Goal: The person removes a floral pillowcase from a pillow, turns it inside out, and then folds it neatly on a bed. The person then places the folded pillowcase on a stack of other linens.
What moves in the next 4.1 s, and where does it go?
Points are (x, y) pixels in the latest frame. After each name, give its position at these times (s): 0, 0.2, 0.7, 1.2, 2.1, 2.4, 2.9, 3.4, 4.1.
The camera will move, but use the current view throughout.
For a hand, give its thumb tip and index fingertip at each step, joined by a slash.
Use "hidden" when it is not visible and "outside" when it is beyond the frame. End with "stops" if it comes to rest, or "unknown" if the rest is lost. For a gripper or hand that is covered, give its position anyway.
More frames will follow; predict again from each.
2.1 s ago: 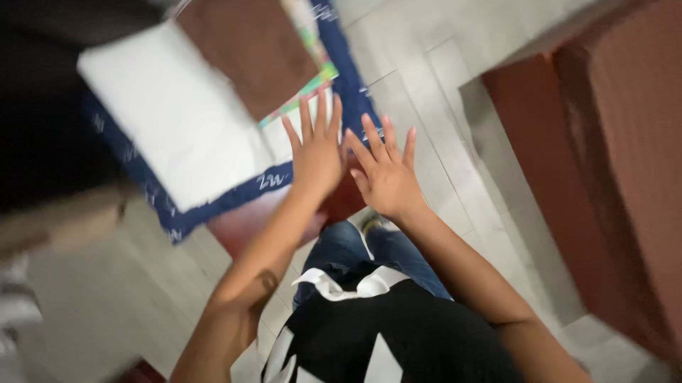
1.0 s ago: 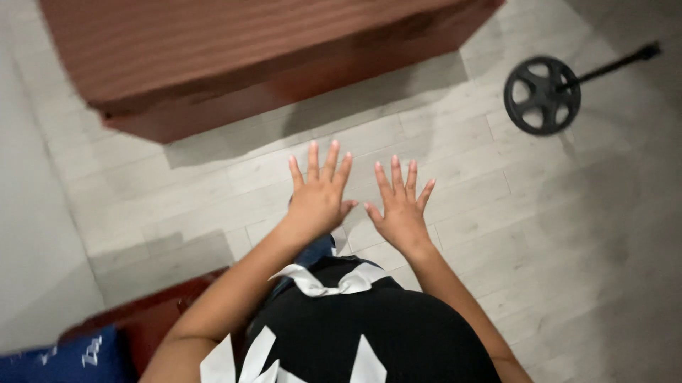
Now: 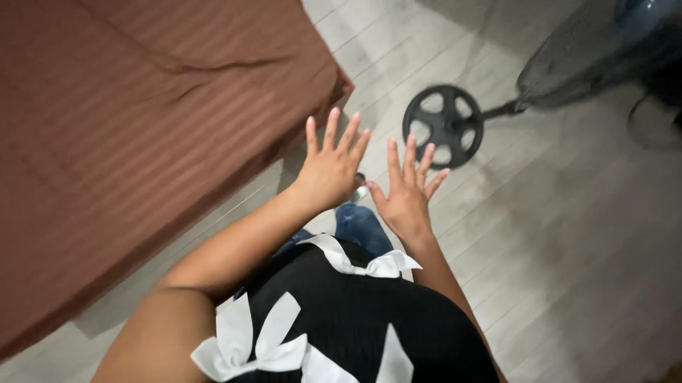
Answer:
left hand: (363, 177)/(369, 126) (361, 187)/(362, 131) (367, 227)/(367, 175) outside/(345, 371) outside outside (235, 257)/(141, 224) outside outside
right hand: (367, 185)/(392, 141) (373, 184)/(389, 137) (373, 215)/(379, 177) (350, 354)/(341, 325) outside outside (295, 229)/(265, 194) (129, 29)/outside outside

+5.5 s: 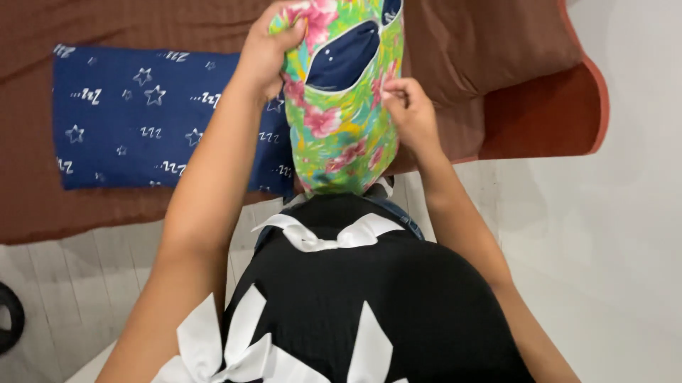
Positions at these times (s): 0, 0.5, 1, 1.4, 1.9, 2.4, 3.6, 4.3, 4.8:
green floral pillowcase: (343, 106) (339, 112) (324, 116) (326, 109) (325, 98) (325, 100) (288, 113) (279, 117) (277, 110)
navy star-print pillow: (343, 69) (327, 94) (312, 117) (308, 102) (279, 114) (279, 129) (291, 152) (279, 160) (347, 144)
left hand: (305, 23)/(307, 10) (277, 76)/(286, 36) (253, 106)/(260, 69) (244, 60)/(236, 30) (354, 107)/(344, 92) (350, 114)/(340, 104) (396, 113)/(383, 107) (375, 124)/(369, 125) (368, 98)/(377, 83)
right hand: (384, 95)/(385, 90) (380, 78)/(381, 70) (363, 85)/(369, 81) (364, 93)/(367, 93) (363, 93)/(367, 90) (360, 98)/(365, 94) (406, 96)/(407, 96) (379, 98)/(377, 87) (400, 87)/(398, 93)

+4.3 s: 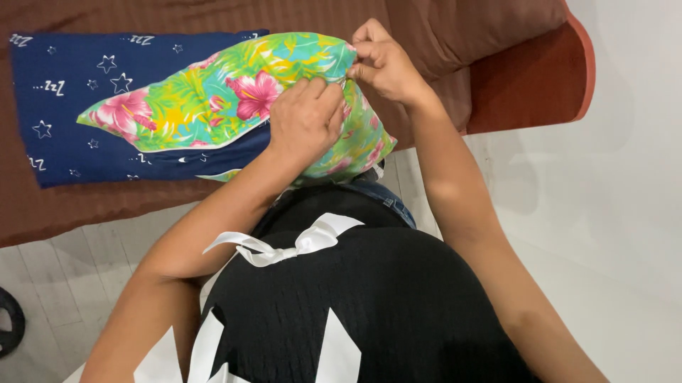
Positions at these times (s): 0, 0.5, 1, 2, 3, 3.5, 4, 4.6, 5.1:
green floral pillowcase: (256, 103) (249, 96) (206, 110) (271, 82) (277, 110) (294, 87) outside (315, 67) (320, 59)
navy star-print pillow: (245, 147) (316, 125) (312, 120) (336, 87) (333, 53) (358, 86) (381, 67) (378, 138) (347, 131)
left hand: (341, 102)/(334, 104) (329, 74)/(335, 57) (343, 41)/(350, 49) (261, 106)/(237, 70) (230, 54)/(240, 46) (298, 104)/(305, 104) (269, 6)/outside (324, 111)/(313, 92) (296, 46)/(306, 29)
right hand: (349, 75)/(345, 63) (369, 62)/(368, 68) (344, 99)/(375, 64) (414, 73)/(432, 71) (320, 100)/(320, 88) (378, 91)/(427, 59) outside (395, 131)/(403, 99) (369, 176)/(379, 170)

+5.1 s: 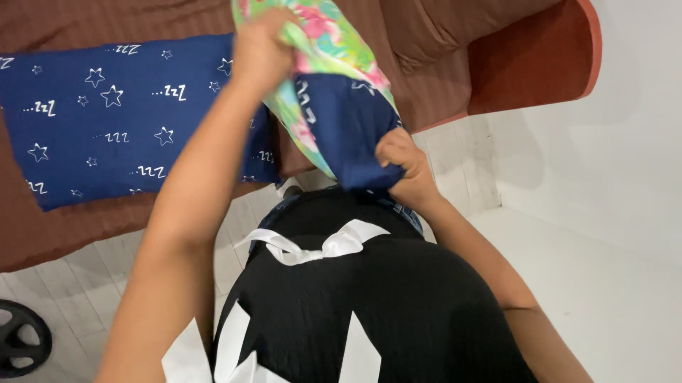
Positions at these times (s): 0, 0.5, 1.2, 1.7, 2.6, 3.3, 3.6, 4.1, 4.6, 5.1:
green floral pillowcase: (314, 53) (270, 29) (247, 64) (295, 45) (248, 28) (256, 28) (256, 59) (282, 52) (281, 38) (233, 51)
navy star-print pillow: (350, 128) (336, 129) (382, 140) (343, 140) (334, 135) (353, 117) (370, 144) (366, 149) (381, 136) (389, 126)
left hand: (288, 41)/(297, 22) (304, 48)/(300, 40) (286, 120)/(320, 114) (272, 109)/(262, 93) (341, 85)/(338, 63) (274, 37)/(294, 37) (306, 83)/(324, 87) (254, 84)/(244, 79) (272, 71)/(262, 57) (314, 26)/outside
right hand: (376, 173)/(386, 167) (360, 188)/(352, 171) (452, 55)/(447, 60) (351, 89)/(363, 74) (309, 155)/(309, 149) (359, 138)/(369, 109) (395, 65)/(396, 71) (395, 108)/(392, 111) (384, 127)/(395, 127) (358, 161)/(383, 167)

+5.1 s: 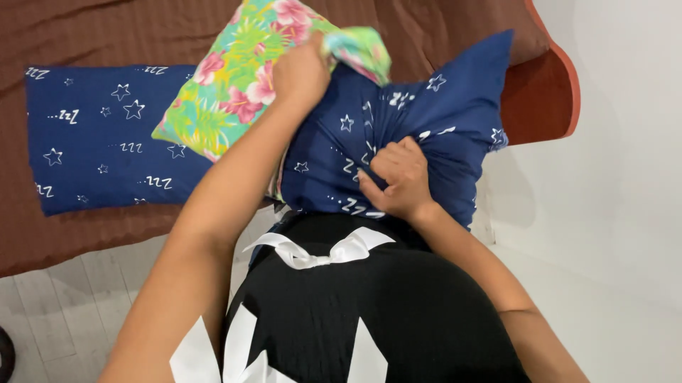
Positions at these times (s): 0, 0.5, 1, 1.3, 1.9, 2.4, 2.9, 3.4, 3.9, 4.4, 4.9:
green floral pillowcase: (254, 77) (279, 62) (317, 95) (305, 91) (303, 87) (259, 116) (311, 87) (346, 70) (309, 60) (279, 65) (327, 67)
navy star-print pillow: (389, 144) (422, 124) (420, 193) (420, 191) (403, 174) (405, 172) (401, 164) (431, 169) (445, 160) (442, 154) (385, 163)
left hand: (327, 61)/(326, 38) (299, 90)/(322, 84) (311, 108)/(307, 106) (358, 156)/(368, 121) (302, 84)/(287, 71) (317, 87)/(310, 86) (307, 112)/(334, 108) (313, 119)/(312, 100) (344, 53)/(343, 35) (333, 28)/(328, 19) (315, 78)/(327, 63)
right hand: (360, 174)/(383, 180) (390, 133)/(420, 101) (386, 159)/(383, 146) (382, 156)/(386, 137) (371, 167)/(383, 153) (379, 182)/(393, 161) (454, 86)/(464, 72) (419, 118)/(429, 107) (377, 146)/(397, 149) (372, 154)/(388, 156) (407, 138)/(414, 155)

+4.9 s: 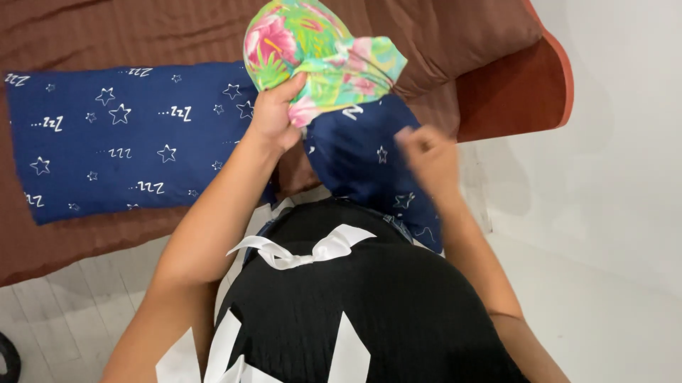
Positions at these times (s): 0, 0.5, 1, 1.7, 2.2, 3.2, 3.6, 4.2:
green floral pillowcase: (314, 62) (321, 66) (316, 73) (283, 61) (289, 68) (341, 75) (292, 86) (277, 101)
navy star-print pillow: (378, 160) (376, 173) (426, 158) (433, 145) (420, 133) (401, 167) (384, 152) (394, 103)
left hand: (303, 74)/(314, 57) (280, 100)/(301, 85) (348, 128)/(363, 108) (356, 61)/(354, 42) (319, 19)/(323, 22) (335, 87)/(344, 67) (276, 51)/(290, 49) (225, 61)/(260, 49)
right hand: (401, 133)/(408, 150) (412, 109)/(408, 113) (379, 128)/(403, 121) (363, 155)/(382, 133) (375, 147)/(408, 107) (357, 150)/(378, 132) (388, 146)/(400, 128) (348, 86)/(349, 71)

